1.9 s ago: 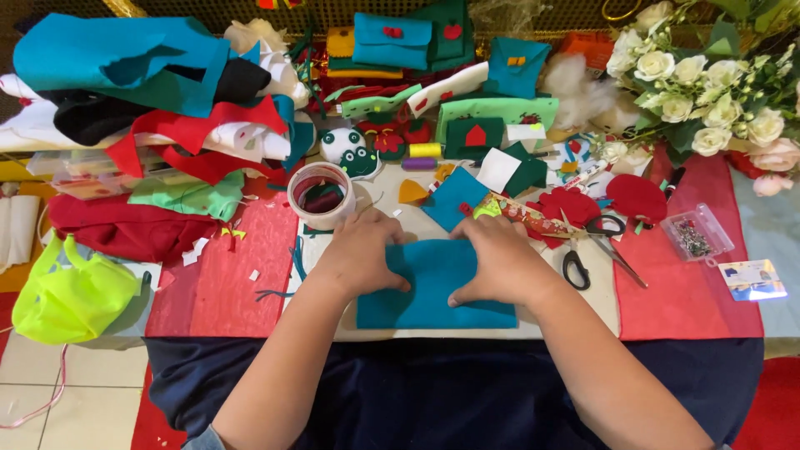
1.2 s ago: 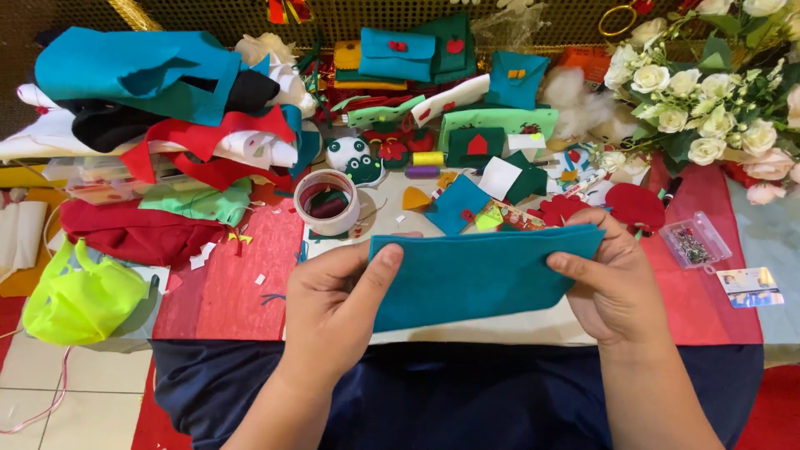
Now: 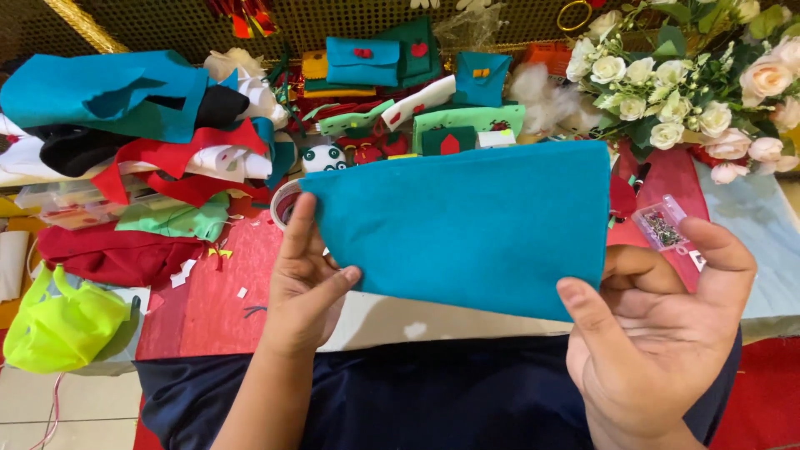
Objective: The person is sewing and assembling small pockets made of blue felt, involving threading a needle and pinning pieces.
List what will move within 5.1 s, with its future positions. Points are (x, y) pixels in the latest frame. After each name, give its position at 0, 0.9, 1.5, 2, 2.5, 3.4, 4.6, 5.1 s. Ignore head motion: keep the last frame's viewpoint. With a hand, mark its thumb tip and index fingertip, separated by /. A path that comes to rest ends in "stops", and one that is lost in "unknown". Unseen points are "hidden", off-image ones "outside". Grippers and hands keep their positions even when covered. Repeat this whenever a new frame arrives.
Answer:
large teal felt rectangle: (465, 228) (427, 281) stops
clear plastic pin box: (664, 225) (664, 225) (664, 225) (669, 207) (637, 236) (636, 238) (645, 231) (645, 231)
left hand: (357, 280)/(315, 196) (442, 305)/(446, 258) (451, 314)/(447, 263) (450, 314)/(445, 263) (449, 313)/(444, 262) (450, 314)/(445, 263) (436, 314)/(421, 247) (418, 271)/(410, 235)
right hand: (574, 298)/(688, 226) (490, 300)/(481, 279) (606, 259)/(603, 233) (686, 221)/(689, 211) (631, 254)/(655, 227) (632, 238)/(646, 230) (440, 255)/(435, 244) (445, 257)/(439, 246)

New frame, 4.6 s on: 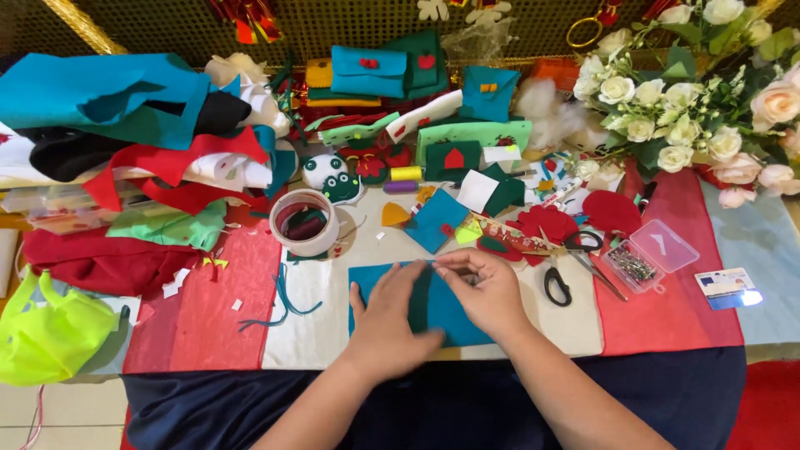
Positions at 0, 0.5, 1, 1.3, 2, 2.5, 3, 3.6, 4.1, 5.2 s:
large teal felt rectangle: (429, 304) (429, 305) (427, 307) (430, 307) (426, 286) (427, 277) (438, 280) (432, 291) (438, 289) (441, 286)
small teal felt booklet with red clasp: (436, 220) (436, 220) (436, 220) (436, 220) (436, 220) (436, 220) (436, 220) (445, 209) stops
straight pin: (434, 262) (438, 265) hidden hidden hidden (462, 234) (463, 234) (451, 293) hidden hidden
left hand: (437, 337)/(422, 265) (418, 291)/(411, 254) (420, 289)/(404, 258) (416, 285)/(402, 251) (387, 263)/(385, 245) (381, 251)/(381, 243) (446, 305)/(441, 254) (447, 323)/(432, 259) (449, 322)/(430, 258) (432, 273)/(425, 240)
right hand: (442, 274)/(436, 263) (447, 278)/(441, 267) (442, 282)/(438, 273) (455, 273)/(452, 264) (463, 265)/(493, 247) (465, 245)/(487, 226) (466, 244)/(480, 235) (442, 299)/(454, 285) (449, 314)/(473, 285) (460, 266)/(457, 262)

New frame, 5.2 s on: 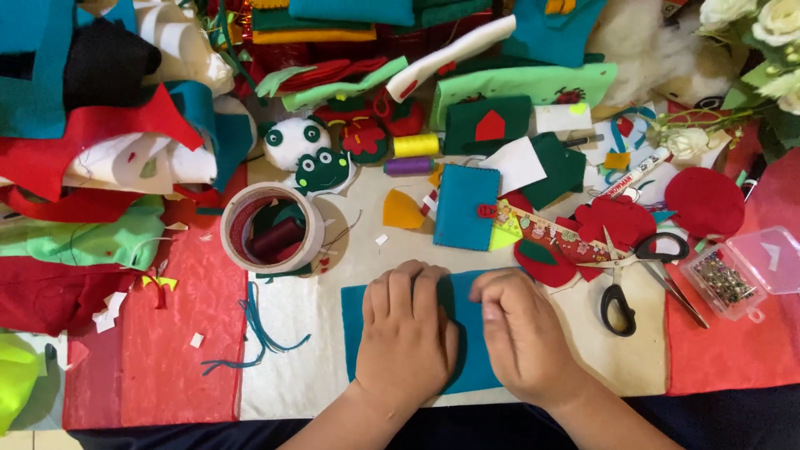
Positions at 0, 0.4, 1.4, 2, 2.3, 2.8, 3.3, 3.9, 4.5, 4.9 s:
straight pin: hidden (461, 287) (467, 294) (471, 300) (466, 302) (457, 299) (459, 306) (452, 300) (464, 298) (466, 297)
left hand: (447, 313)/(439, 270) (450, 311)/(442, 269) (446, 311)/(449, 273) (441, 304)/(447, 276) (446, 301)/(445, 279) (446, 303)/(445, 280) stops
right hand: (485, 310)/(482, 306) (471, 307)/(470, 287) (475, 309)/(482, 296) (481, 321)/(486, 311) (473, 317)/(477, 312) (471, 319)/(471, 307) (468, 319)/(482, 318) (466, 314)/(479, 307) (475, 311)/(474, 298) (477, 306)/(479, 292)

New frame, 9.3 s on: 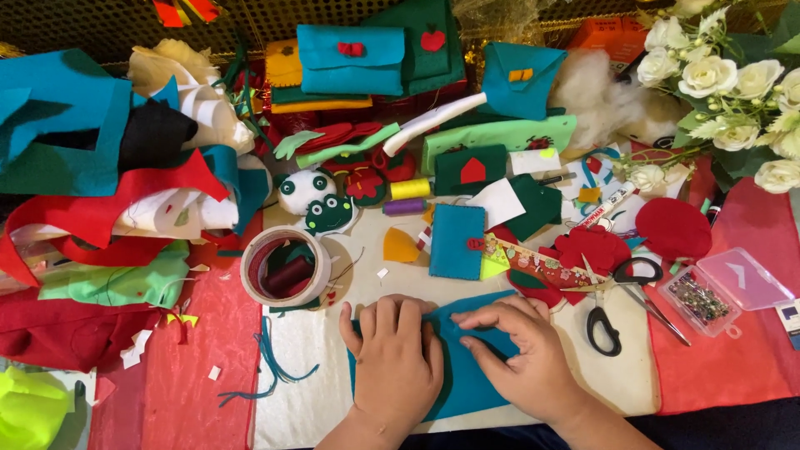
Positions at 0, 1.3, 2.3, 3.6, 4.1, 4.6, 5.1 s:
large teal felt rectangle: (450, 360) (447, 369) (461, 366) outside outside outside outside
straight pin: hidden hidden (571, 366) (562, 422) (571, 425) outside outside
left hand: (428, 331)/(430, 311) (472, 397)/(454, 331) (469, 361)/(455, 298) (462, 446)/outside outside outside/(514, 425) outside
right hand: (466, 346)/(465, 329) (689, 303)/(686, 296) (603, 379)/(611, 363) outside outside outside outside

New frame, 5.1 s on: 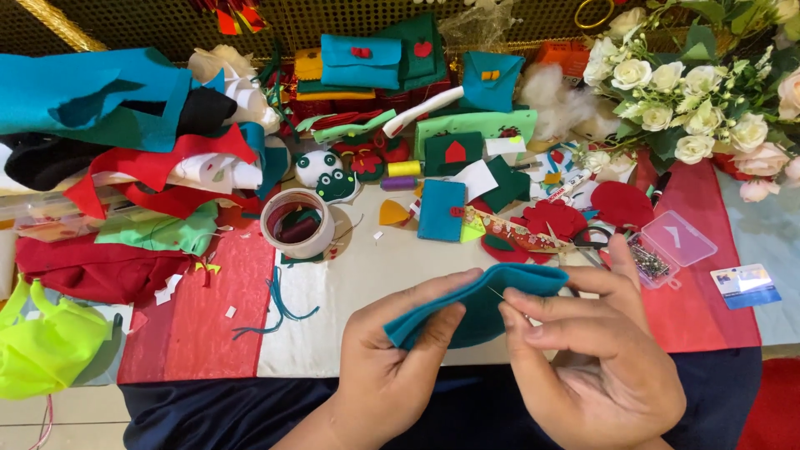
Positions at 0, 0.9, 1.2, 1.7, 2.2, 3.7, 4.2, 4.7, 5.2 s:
large teal felt rectangle: (472, 305) (471, 322) (465, 331) (457, 330) (455, 332) (469, 313) (472, 328) (465, 310) (480, 318)
straight pin: (498, 295) (509, 288) (500, 285) (493, 300) (498, 313) (492, 315) (500, 298) (497, 269) (500, 259)
left hand: (460, 316)/(474, 278) (459, 310)/(462, 316) (455, 305)/(461, 316) (454, 318)/(455, 328) (472, 339)/(468, 317) (467, 322)/(441, 311) (459, 310)/(438, 302) (424, 289)/(432, 267) (456, 320)/(451, 259)
right hand: (511, 319)/(538, 339) (514, 307)/(566, 281) (509, 295)/(547, 279) (502, 310)/(531, 282) (515, 320)/(551, 282) (509, 337)/(561, 305) (504, 317)/(538, 223) (501, 299)/(548, 253) (527, 289)/(576, 271)

